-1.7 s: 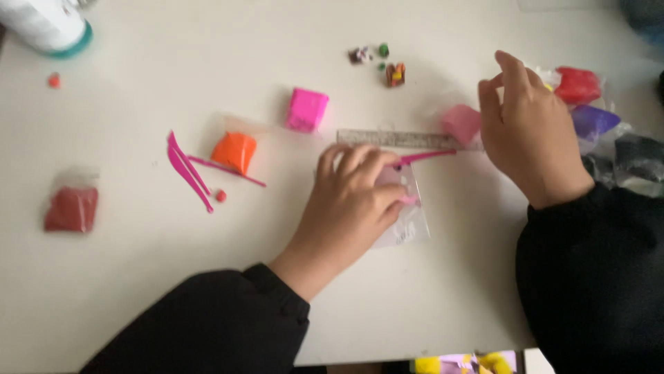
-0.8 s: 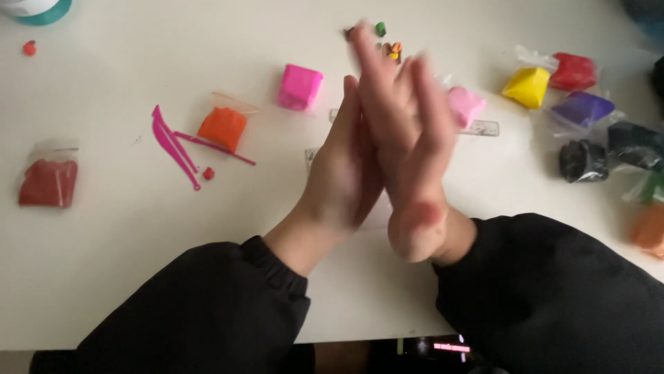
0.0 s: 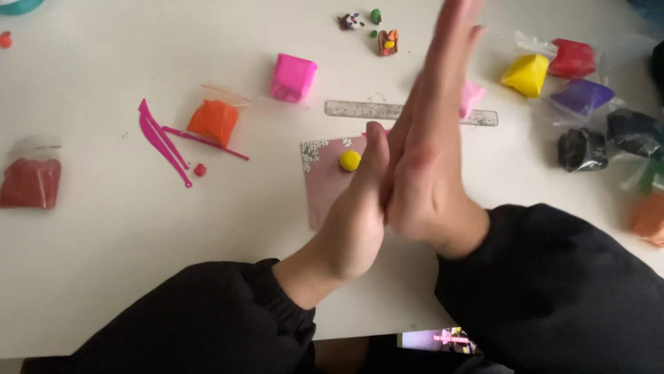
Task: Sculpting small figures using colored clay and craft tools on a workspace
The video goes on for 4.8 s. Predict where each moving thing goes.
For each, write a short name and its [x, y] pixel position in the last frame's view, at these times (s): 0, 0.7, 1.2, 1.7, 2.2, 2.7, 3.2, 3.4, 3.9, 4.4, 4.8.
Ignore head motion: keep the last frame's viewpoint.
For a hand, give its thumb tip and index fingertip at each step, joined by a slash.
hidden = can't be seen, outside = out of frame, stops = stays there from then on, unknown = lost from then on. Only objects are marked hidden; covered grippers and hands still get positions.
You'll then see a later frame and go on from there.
small light pink clay piece: hidden hidden hidden hidden [362, 200] [358, 194] [418, 110] [417, 117] [412, 123] [416, 127] [419, 124]
left hand: [372, 120]/[375, 167] [338, 118]/[366, 48] [334, 116]/[389, 64] [329, 102]/[401, 54] [338, 112]/[421, 108] [319, 96]/[426, 101] [404, 121]/[427, 109] [411, 123]/[428, 115] [405, 122]/[423, 115] [405, 124]/[432, 129] [409, 125]/[434, 127]
right hand: [382, 131]/[446, 17] [393, 210]/[456, 39] [390, 240]/[423, 79] [348, 258]/[338, 130] [421, 143]/[370, 113] [359, 214]/[349, 187] [413, 125]/[419, 102] [413, 131]/[411, 107] [411, 138]/[405, 106] [412, 139]/[414, 116] [408, 132]/[412, 116]

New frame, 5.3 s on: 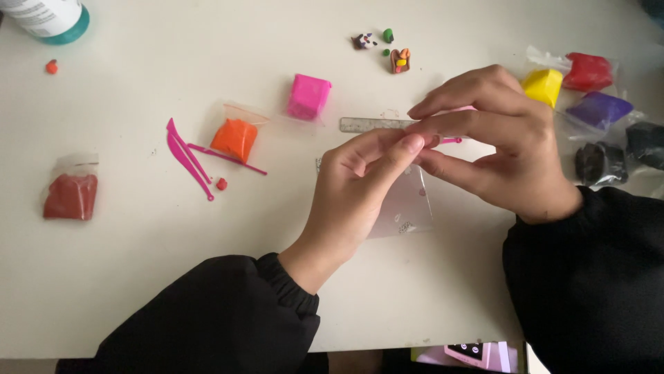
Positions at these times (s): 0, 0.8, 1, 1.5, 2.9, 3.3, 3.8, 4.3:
left hand: [414, 140]/[434, 136] [419, 145]/[435, 148] [408, 138]/[434, 141] [413, 144]/[432, 158] [416, 142]/[429, 145] [412, 139]/[423, 136] [418, 139]/[435, 141] [398, 137]/[417, 160]
right hand: [410, 150]/[413, 132] [406, 149]/[408, 131] [406, 150]/[416, 134] [405, 154]/[411, 139] [400, 145]/[404, 130] [400, 148]/[398, 127] [399, 149]/[412, 130] [398, 154]/[412, 135]

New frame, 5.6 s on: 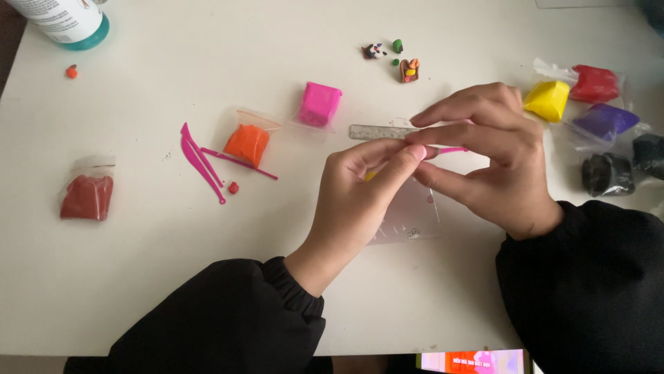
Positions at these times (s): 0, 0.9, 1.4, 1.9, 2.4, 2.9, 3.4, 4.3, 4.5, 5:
small light pink clay piece: [421, 151] [429, 155] [429, 155] [426, 158] [426, 154] hidden hidden hidden hidden [419, 213]
metal ruler: [400, 133] [400, 133] [400, 133] [400, 133] [425, 135] [427, 137] [431, 131] [436, 201] [419, 212] [414, 215]
left hand: [416, 148]/[435, 154] [416, 147]/[450, 156] [434, 158]/[450, 158] [417, 153]/[440, 164] [424, 157]/[439, 147] [430, 222]/[417, 232] [419, 206]/[414, 214] [392, 207]/[369, 209] [385, 215]/[345, 222] [380, 218]/[333, 220]
right hand: [406, 156]/[413, 140] [413, 164]/[419, 148] [414, 159]/[421, 146] [409, 160]/[418, 150] [448, 141]/[442, 130] [466, 141]/[452, 134] [471, 130]/[466, 131] [461, 224]/[448, 205] [449, 225]/[440, 208] [438, 221]/[431, 208]

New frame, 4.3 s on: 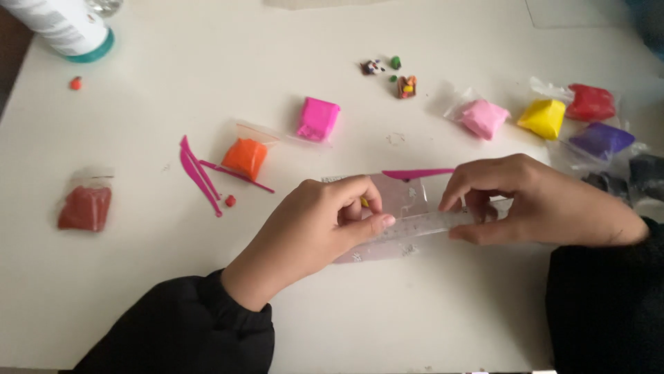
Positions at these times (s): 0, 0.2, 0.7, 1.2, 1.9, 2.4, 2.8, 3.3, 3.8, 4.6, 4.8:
small light pink clay piece: hidden hidden [417, 229] [417, 229] [417, 229] [417, 229] [417, 229] [416, 229] [416, 209] [411, 204] [412, 205]
metal ruler: [432, 221] [416, 232] [411, 234] [412, 236] [412, 236] [432, 186] [461, 125] [474, 128] [478, 125] [470, 142] [451, 149]
left hand: [390, 224]/[367, 225] [383, 231]/[342, 237] [378, 233]/[331, 234] [381, 235]/[331, 235] [379, 234]/[333, 237] [357, 174]/[350, 200] [415, 241]/[412, 216] [415, 229]/[411, 229] [414, 209]/[413, 211] [409, 205]/[414, 201] [410, 204]/[415, 201]
right hand: [459, 242]/[446, 222] [447, 242]/[438, 224] [436, 237]/[430, 224] [433, 240]/[434, 228] [435, 240]/[430, 229] [467, 173]/[458, 179] [485, 134]/[487, 143] [493, 136]/[497, 146] [497, 134]/[496, 151] [494, 124]/[496, 125] [426, 115]/[424, 84]

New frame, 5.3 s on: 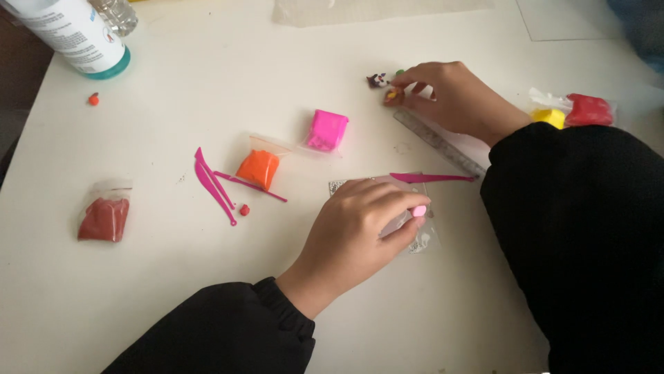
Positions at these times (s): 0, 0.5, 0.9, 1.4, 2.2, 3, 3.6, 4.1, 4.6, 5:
small light pink clay piece: [419, 211] [419, 211] [419, 212] [419, 212] [405, 195] [413, 202] [412, 198] [405, 201] stops
metal ruler: [456, 157] [456, 157] [456, 157] [456, 157] [463, 162] [503, 137] stops
left hand: [417, 211]/[421, 208] [415, 210]/[419, 211] [416, 211]/[421, 209] [416, 211]/[420, 211] [409, 203]/[408, 189] [423, 216]/[409, 202] [415, 215]/[425, 176] [410, 212]/[413, 191] [409, 211]/[414, 189] [407, 206]/[417, 182]
right hand: [401, 104]/[391, 90] [407, 96]/[390, 79] [393, 107]/[380, 86] [406, 105]/[402, 67] [466, 167]/[475, 171] [446, 152]/[438, 147] [412, 199]/[400, 199] [411, 203]/[396, 206] [402, 209]/[388, 209] [406, 203]/[389, 202]

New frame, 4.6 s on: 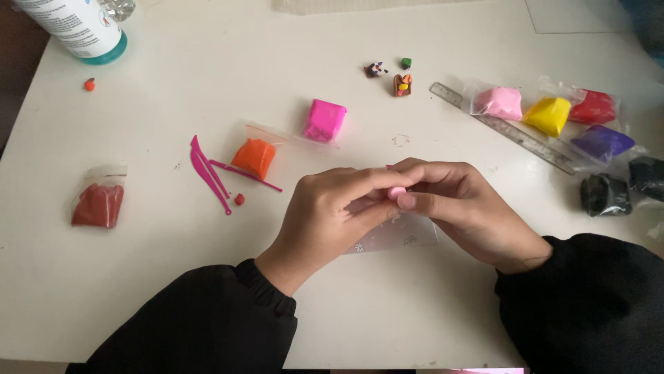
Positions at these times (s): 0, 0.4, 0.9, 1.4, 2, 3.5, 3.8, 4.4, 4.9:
left hand: [403, 201]/[409, 178] [402, 195]/[411, 171] [402, 196]/[411, 174] [401, 200]/[412, 171] [402, 198]/[407, 170] [405, 196]/[417, 174] [406, 200]/[416, 174] [405, 198]/[410, 176] [403, 198]/[393, 189]
right hand: [396, 198]/[382, 198] [400, 192]/[383, 191] [400, 193]/[379, 194] [398, 186]/[379, 191] [398, 186]/[389, 197] [399, 196]/[380, 190] [404, 190]/[386, 192] [404, 187]/[390, 196] [406, 199]/[390, 195]

